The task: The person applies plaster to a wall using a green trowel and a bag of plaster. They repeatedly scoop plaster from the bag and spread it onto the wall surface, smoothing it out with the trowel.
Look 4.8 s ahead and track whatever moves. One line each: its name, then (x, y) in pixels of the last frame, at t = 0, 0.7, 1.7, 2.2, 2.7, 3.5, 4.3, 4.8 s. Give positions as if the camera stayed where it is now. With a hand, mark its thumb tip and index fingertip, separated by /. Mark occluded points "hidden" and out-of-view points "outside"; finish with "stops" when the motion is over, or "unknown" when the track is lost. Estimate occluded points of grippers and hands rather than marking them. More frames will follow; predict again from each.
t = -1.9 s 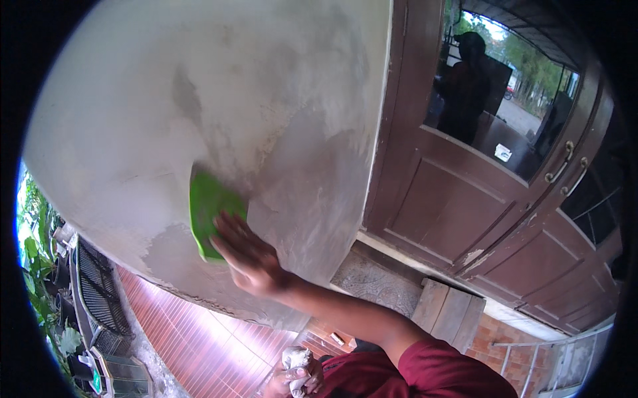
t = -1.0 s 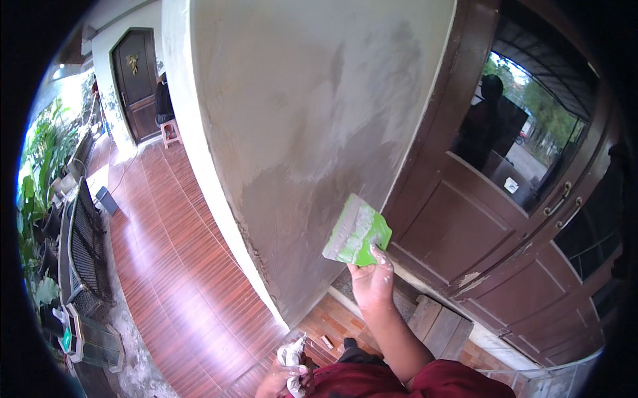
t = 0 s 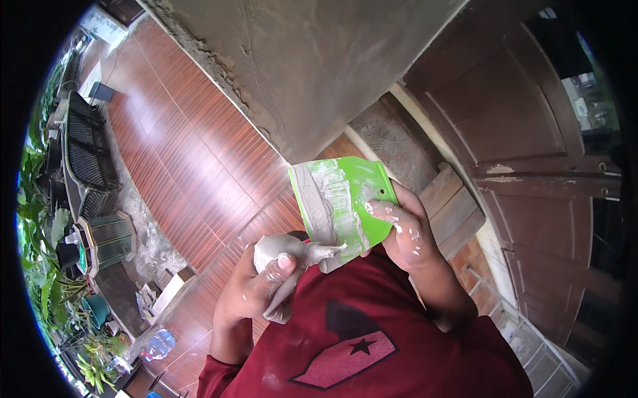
green plastic trowel: (342, 209) (352, 203) (368, 209) (395, 136) (466, 28) hidden hidden (436, 6)
small bag of plaster: (284, 267) (289, 255) (270, 198) (270, 193) (249, 210) (283, 281) (271, 301) (256, 303)
left hand: (287, 258)/(303, 258) (309, 248)/(306, 253) (279, 187)/(288, 191) (236, 159)/(272, 189) (221, 191)/(253, 173) (253, 261)/(285, 265) (247, 300)/(274, 290) (232, 295)/(258, 302)
right hand: (377, 202)/(358, 181) (387, 196)/(368, 177) (399, 193)/(372, 177) (426, 150)/(402, 127) (479, 34)/(469, 21) unknown

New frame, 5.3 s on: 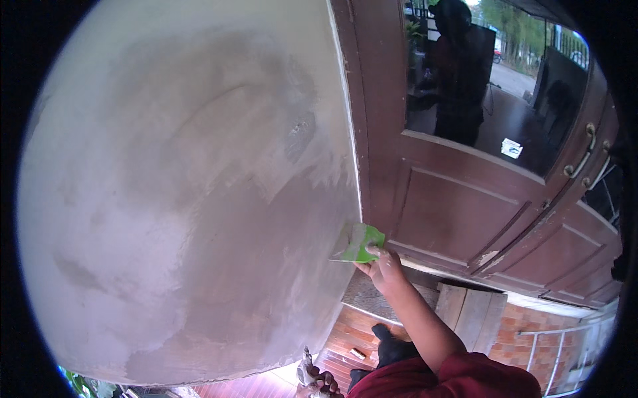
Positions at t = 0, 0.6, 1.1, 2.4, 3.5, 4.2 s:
green plastic trowel: (359, 243) (310, 175) (302, 135) (344, 165) (352, 157) (316, 177)
small bag of plaster: (309, 372) (325, 331) (336, 313) (343, 315) (339, 310) (343, 300)
left hand: (309, 375)/(315, 374) (329, 329)/(331, 332) (344, 313)/(337, 311) (350, 316)/(344, 312) (345, 311)/(341, 309) (347, 299)/(342, 295)
right hand: (367, 246)/(365, 237) (315, 208)/(313, 173) (307, 173)/(306, 144) (343, 178)/(342, 174) (354, 169)/(356, 161) (324, 200)/(322, 179)

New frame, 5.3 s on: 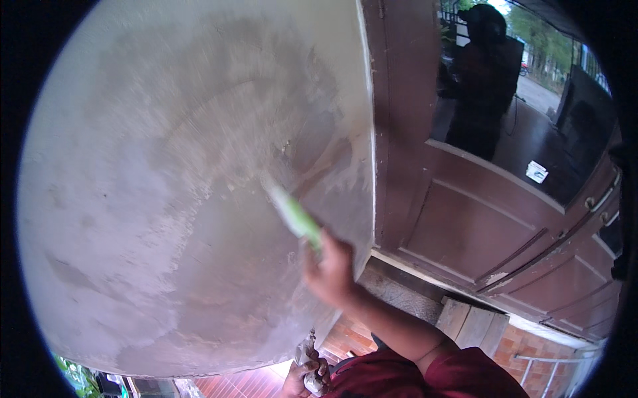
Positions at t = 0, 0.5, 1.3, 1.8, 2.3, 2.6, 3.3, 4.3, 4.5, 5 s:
green plastic trowel: (293, 214) (258, 184) (301, 211) (303, 142) (302, 158) (312, 259) outside (83, 358) (80, 352) (81, 353)
small bag of plaster: (309, 361) (323, 350) (352, 344) (346, 354) (318, 375) (288, 390) outside (180, 360) (174, 347) (169, 314)
left hand: (314, 366)/(310, 361) (328, 354)/(326, 347) (359, 346)/(355, 339) (354, 354)/(349, 347) (324, 379)/(323, 372) outside/(296, 392) outside (176, 366)/(184, 368) (171, 352)/(179, 355) (166, 321)/(174, 326)
right hand: (306, 241)/(305, 220) (272, 229)/(263, 185) (314, 234)/(309, 206) (299, 187)/(304, 145) (305, 190)/(305, 165) (322, 278)/(330, 256) outside (95, 360)/(77, 357) (91, 349)/(75, 345) (95, 352)/(76, 353)

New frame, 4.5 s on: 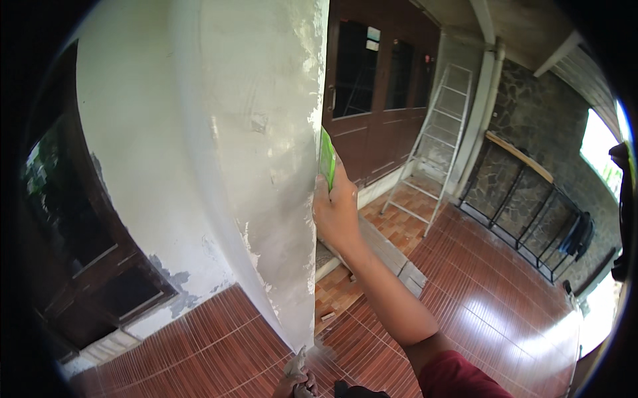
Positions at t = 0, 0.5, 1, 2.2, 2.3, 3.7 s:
green plastic trowel: (327, 159) (329, 166) (325, 180) (341, 192) (341, 191) (347, 158)
small bag of plaster: (298, 371) (251, 376) (246, 381) (315, 358) (317, 358) (310, 345)
left hand: (305, 373)/(308, 370) (262, 380)/(268, 377) (254, 383)/(261, 379) (320, 359)/(319, 357) (322, 360)/(321, 357) (314, 338)/(309, 325)
right hand: (321, 178)/(323, 150) (324, 189)/(331, 157) (326, 203)/(338, 179) (350, 187)/(344, 182) (350, 185)/(343, 181) (368, 144)/(352, 144)

